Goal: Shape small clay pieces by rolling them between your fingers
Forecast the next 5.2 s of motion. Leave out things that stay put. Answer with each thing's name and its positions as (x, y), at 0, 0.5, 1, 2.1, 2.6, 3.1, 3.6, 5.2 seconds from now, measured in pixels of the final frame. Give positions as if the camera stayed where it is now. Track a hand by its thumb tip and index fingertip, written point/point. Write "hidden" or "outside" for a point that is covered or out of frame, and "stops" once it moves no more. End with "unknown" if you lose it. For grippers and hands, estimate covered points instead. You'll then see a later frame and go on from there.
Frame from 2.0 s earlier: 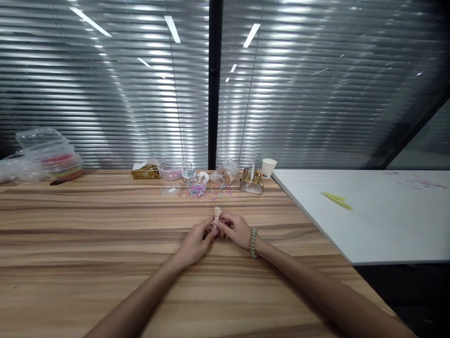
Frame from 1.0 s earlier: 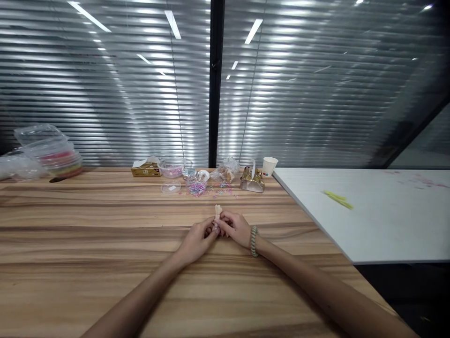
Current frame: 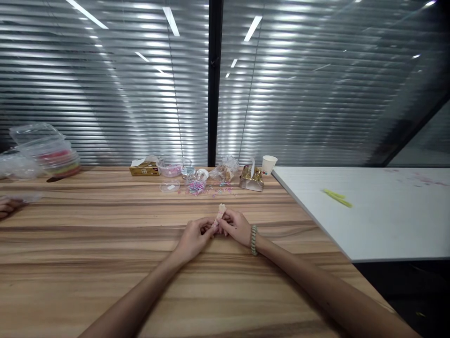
yellow folded strip: (337, 198) (337, 198) (350, 199) hidden (328, 199) (296, 206) (213, 224) (227, 215)
left hand: (218, 226)/(223, 228) (217, 223)/(218, 230) (212, 217)/(212, 225) unknown
right hand: (217, 219)/(219, 224) (217, 218)/(218, 221) (315, 191)/(311, 188) unknown

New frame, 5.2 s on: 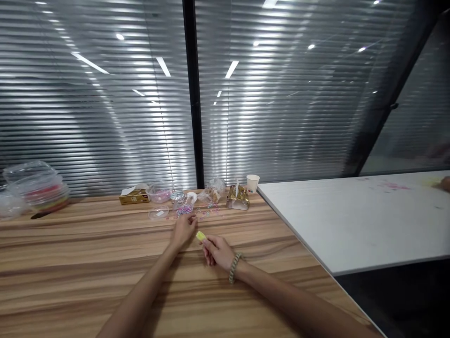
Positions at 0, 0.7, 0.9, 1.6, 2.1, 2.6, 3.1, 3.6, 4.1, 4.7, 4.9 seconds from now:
yellow folded strip: (202, 238) (212, 227) (207, 230) (210, 236) (209, 242) (202, 243) (198, 250) (205, 239) (208, 235) (199, 250) (197, 255)
small pink elastic band: hidden hidden (198, 236) (202, 243) (202, 252) (193, 247) (198, 255) (202, 246) (207, 248) (192, 261) (191, 260)
left hand: (196, 220)/(197, 218) (196, 219)/(195, 222) (198, 236)/(196, 242) (201, 248)/(202, 254) (202, 259)/(207, 267) (197, 251)/(197, 235) (204, 259)/(205, 247) (201, 252)/(205, 257) (206, 260)/(210, 267) (198, 246)/(199, 252) (196, 245)/(196, 252)
right hand: (201, 238)/(201, 248) (211, 226)/(207, 233) (204, 233)/(201, 238) (200, 239)/(202, 240) (201, 248)/(203, 249) (205, 247)/(198, 244) (202, 253)/(197, 255) (206, 242)/(207, 249) (209, 238)/(208, 243) (203, 253)/(198, 253) (202, 256)/(198, 257)

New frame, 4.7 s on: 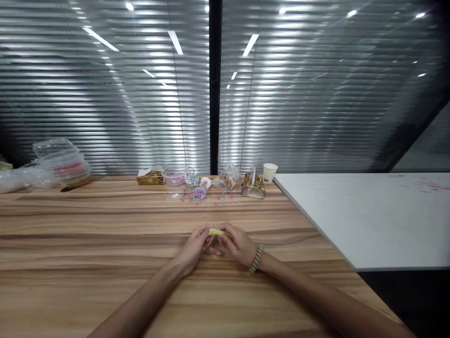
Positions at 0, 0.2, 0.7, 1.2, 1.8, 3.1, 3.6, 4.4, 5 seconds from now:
yellow folded strip: (217, 232) (214, 237) (218, 237) (214, 234) (221, 227) (217, 227) (213, 229) (204, 227) (199, 225)
left hand: (216, 229)/(216, 234) (214, 227)/(214, 234) (216, 228)/(216, 235) (203, 218)/(202, 214) (215, 227)/(216, 235) (215, 228)/(218, 227) (218, 232)/(215, 222) unknown
right hand: (221, 235)/(216, 235) (220, 238)/(215, 239) (221, 238)/(218, 237) (220, 236)/(216, 238) (222, 228)/(220, 225) (224, 234)/(219, 220) (238, 205)/(238, 203) (210, 218)/(212, 222) (207, 222)/(209, 224)

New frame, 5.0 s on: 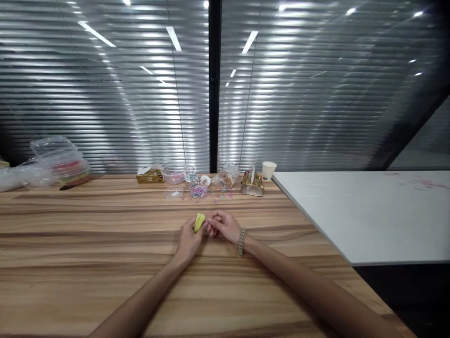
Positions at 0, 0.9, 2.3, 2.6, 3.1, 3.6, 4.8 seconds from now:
right hand: (208, 219)/(209, 221) (215, 221)/(208, 223) (213, 225)/(207, 222) (212, 225)/(212, 223) (211, 217)/(216, 214) (217, 212)/(219, 205) (212, 219)/(207, 201)

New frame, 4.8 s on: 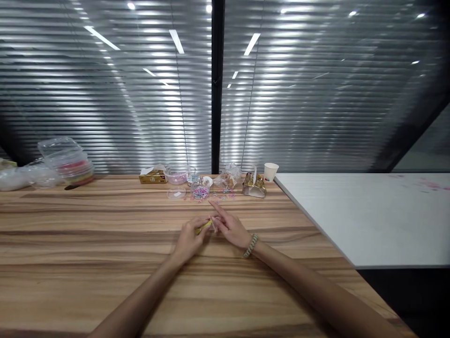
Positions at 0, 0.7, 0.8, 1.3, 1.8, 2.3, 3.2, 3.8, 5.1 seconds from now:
yellow folded strip: (206, 225) (212, 224) (212, 223) (194, 211) (212, 216) stops
left hand: (210, 226)/(216, 226) (210, 225)/(214, 223) (210, 224)/(213, 222) (196, 214)/(196, 212) (206, 220)/(205, 215) (202, 218)/(202, 218) (204, 219)/(201, 212) (204, 219)/(201, 212) (202, 216)/(199, 212)
right hand: (214, 220)/(209, 201) (218, 209)/(213, 209) (219, 210)/(214, 208) (224, 210)/(223, 211) (215, 217)/(216, 221) (216, 216)/(216, 221) (215, 216)/(212, 223) (215, 220)/(212, 215) (216, 221)/(218, 216)

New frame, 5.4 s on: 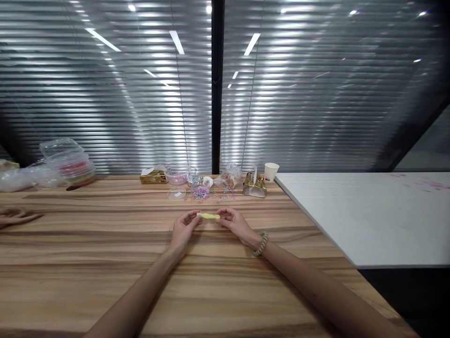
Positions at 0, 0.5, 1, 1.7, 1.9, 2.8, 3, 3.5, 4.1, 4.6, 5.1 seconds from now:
left hand: (202, 216)/(200, 212) (207, 220)/(203, 212) (206, 220)/(204, 214) (209, 223)/(209, 219) (209, 223)/(208, 218) (209, 223)/(207, 217) (207, 222)/(206, 216) stops
right hand: (216, 221)/(216, 214) (216, 219)/(215, 216) (215, 219)/(213, 217) (214, 224)/(211, 219) (213, 225)/(210, 221) (213, 222)/(212, 221) (214, 221)/(211, 217) (215, 221)/(215, 213) stops

